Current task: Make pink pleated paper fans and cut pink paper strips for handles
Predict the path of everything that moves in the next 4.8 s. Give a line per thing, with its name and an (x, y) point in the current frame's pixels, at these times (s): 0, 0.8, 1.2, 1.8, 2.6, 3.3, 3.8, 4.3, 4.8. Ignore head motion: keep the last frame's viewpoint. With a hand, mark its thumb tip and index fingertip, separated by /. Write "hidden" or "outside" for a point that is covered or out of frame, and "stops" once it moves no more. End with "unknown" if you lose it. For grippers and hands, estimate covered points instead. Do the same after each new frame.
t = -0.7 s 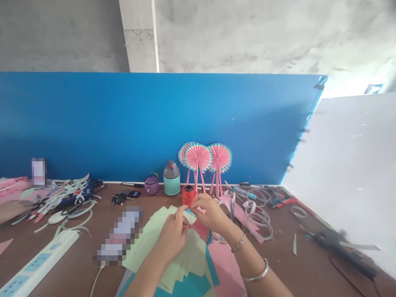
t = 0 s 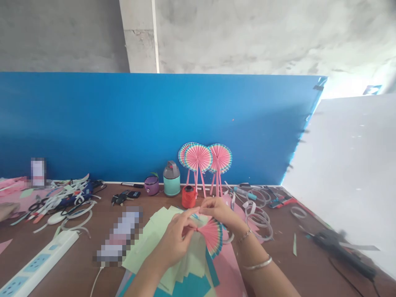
pink pleated paper fan with teal edges: (200, 230) (201, 225) (201, 225) (204, 235) (200, 249) (196, 254) stops
left hand: (194, 229)/(201, 210) (192, 225)/(205, 221) (193, 224)/(204, 220) (196, 233)/(207, 222) (197, 234)/(208, 232) (189, 243)/(196, 242) (189, 243)/(198, 244) (194, 244)/(198, 247) (192, 236)/(196, 237)
right hand: (203, 211)/(205, 215) (208, 195)/(205, 196) (209, 211)/(210, 214) (220, 233)/(217, 237) (217, 258)/(211, 260) (212, 246)/(203, 239) (208, 245)/(203, 246) stops

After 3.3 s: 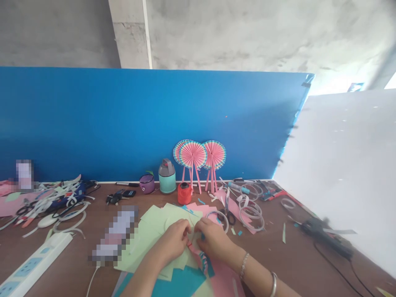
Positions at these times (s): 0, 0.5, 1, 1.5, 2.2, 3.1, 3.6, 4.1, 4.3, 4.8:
pink pleated paper fan with teal edges: (192, 247) (193, 248) (194, 248) (194, 249) (191, 238) (195, 239) (197, 237) stops
left hand: (185, 238)/(193, 236) (185, 238)/(194, 238) (190, 238)/(194, 241) (188, 231)/(192, 231) (190, 228)/(192, 230) (192, 234)/(194, 233) (194, 233)/(195, 235) (193, 233)/(195, 233) (194, 231)/(196, 231) (198, 230)/(196, 228)
right hand: (208, 240)/(199, 233) (204, 239)/(199, 239) (203, 237)/(197, 238) (203, 238)/(199, 239) (199, 235)/(193, 236) (196, 225)/(201, 230) (197, 225)/(201, 228) (204, 231)/(199, 233) stops

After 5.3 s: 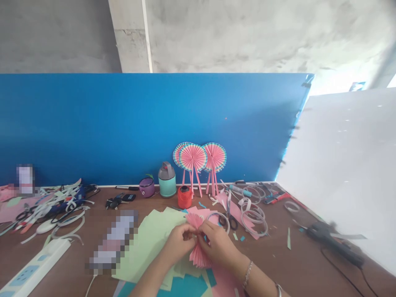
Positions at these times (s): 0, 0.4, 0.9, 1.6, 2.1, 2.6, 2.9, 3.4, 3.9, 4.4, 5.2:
pink pleated paper fan with teal edges: (197, 238) (196, 240) (195, 239) (196, 239) (196, 237) (194, 237) (192, 241) stops
left hand: (199, 240)/(202, 236) (196, 235)/(196, 240) (194, 238)/(196, 238) (193, 233)/(197, 238) (186, 234)/(186, 237) (194, 227)/(193, 234) (193, 234)/(192, 234) (188, 232)/(188, 241) (192, 234)/(194, 241) (192, 239)/(196, 242) (187, 238)/(190, 239)

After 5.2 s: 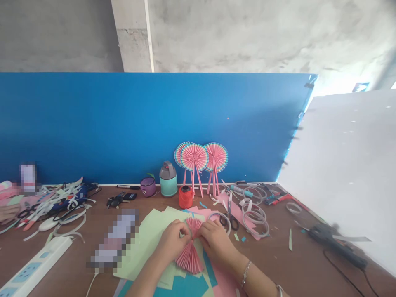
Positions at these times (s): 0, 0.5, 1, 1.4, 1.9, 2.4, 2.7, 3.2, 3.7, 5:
pink pleated paper fan with teal edges: (192, 242) (191, 242) (194, 242) (193, 241) (190, 241) (186, 237) stops
black-handled scissors: (230, 216) (230, 216) (230, 216) (230, 213) (228, 212) (226, 212) (227, 213) (217, 206) (207, 232) (206, 236)
left hand: (188, 238)/(191, 239) (183, 239)/(186, 240) (194, 235)/(197, 238) (195, 234)/(194, 234) (191, 227)/(193, 233) (182, 235)/(198, 230) (184, 235)/(195, 236) (187, 233)/(196, 238) (182, 233)/(190, 233) (189, 220)/(188, 224)
right hand: (205, 235)/(201, 239) (207, 238)/(205, 245) (214, 228)/(202, 223) (236, 215)/(234, 218) (232, 216)/(235, 221) (240, 221)/(235, 218) (238, 218)/(234, 213) (226, 212)/(220, 205) (227, 239)/(224, 241) (228, 243)/(219, 245)

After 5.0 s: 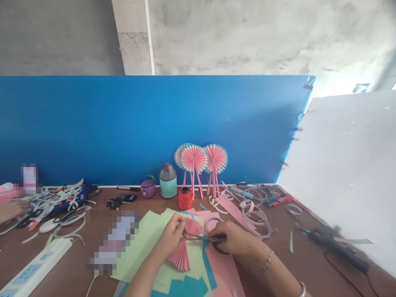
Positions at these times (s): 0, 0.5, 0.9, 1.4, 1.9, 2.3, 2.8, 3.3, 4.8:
pink pleated paper fan with teal edges: (184, 240) (184, 238) (184, 237) (184, 234) stops
black-handled scissors: (205, 238) (198, 240) (198, 239) (196, 236) (196, 236) (196, 236) (196, 235) (195, 235) (210, 219)
left hand: (188, 222)/(188, 226) (188, 222)/(193, 221) (188, 219)/(191, 219) (186, 219)/(189, 217) (187, 219)/(189, 218) (187, 220)/(189, 218) (186, 219)/(188, 217) (187, 220)/(190, 219) (171, 220)/(172, 207)
right hand: (227, 245)/(219, 247) (213, 249)/(201, 238) (211, 250)/(200, 239) (209, 248)/(201, 241) (209, 247)/(200, 241) (208, 246)/(200, 239) (210, 245)/(202, 241) (207, 244)/(200, 238) (222, 228)/(218, 220)

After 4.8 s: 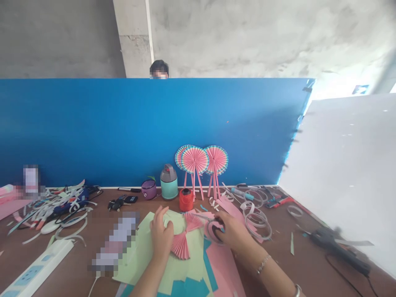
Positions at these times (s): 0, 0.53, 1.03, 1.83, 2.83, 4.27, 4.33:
pink pleated paper fan with teal edges: (185, 233) (187, 233) (186, 218) (189, 222) stops
black-handled scissors: (210, 220) (224, 215) (225, 217) (228, 223) stops
left hand: (172, 222)/(173, 208) (189, 234)/(188, 235) (190, 219)/(190, 218) (204, 231)/(204, 232) (203, 230)/(201, 236) (200, 228)/(200, 236) (199, 227)/(200, 235)
right hand: (223, 230)/(219, 221) (234, 224)/(232, 222) unknown

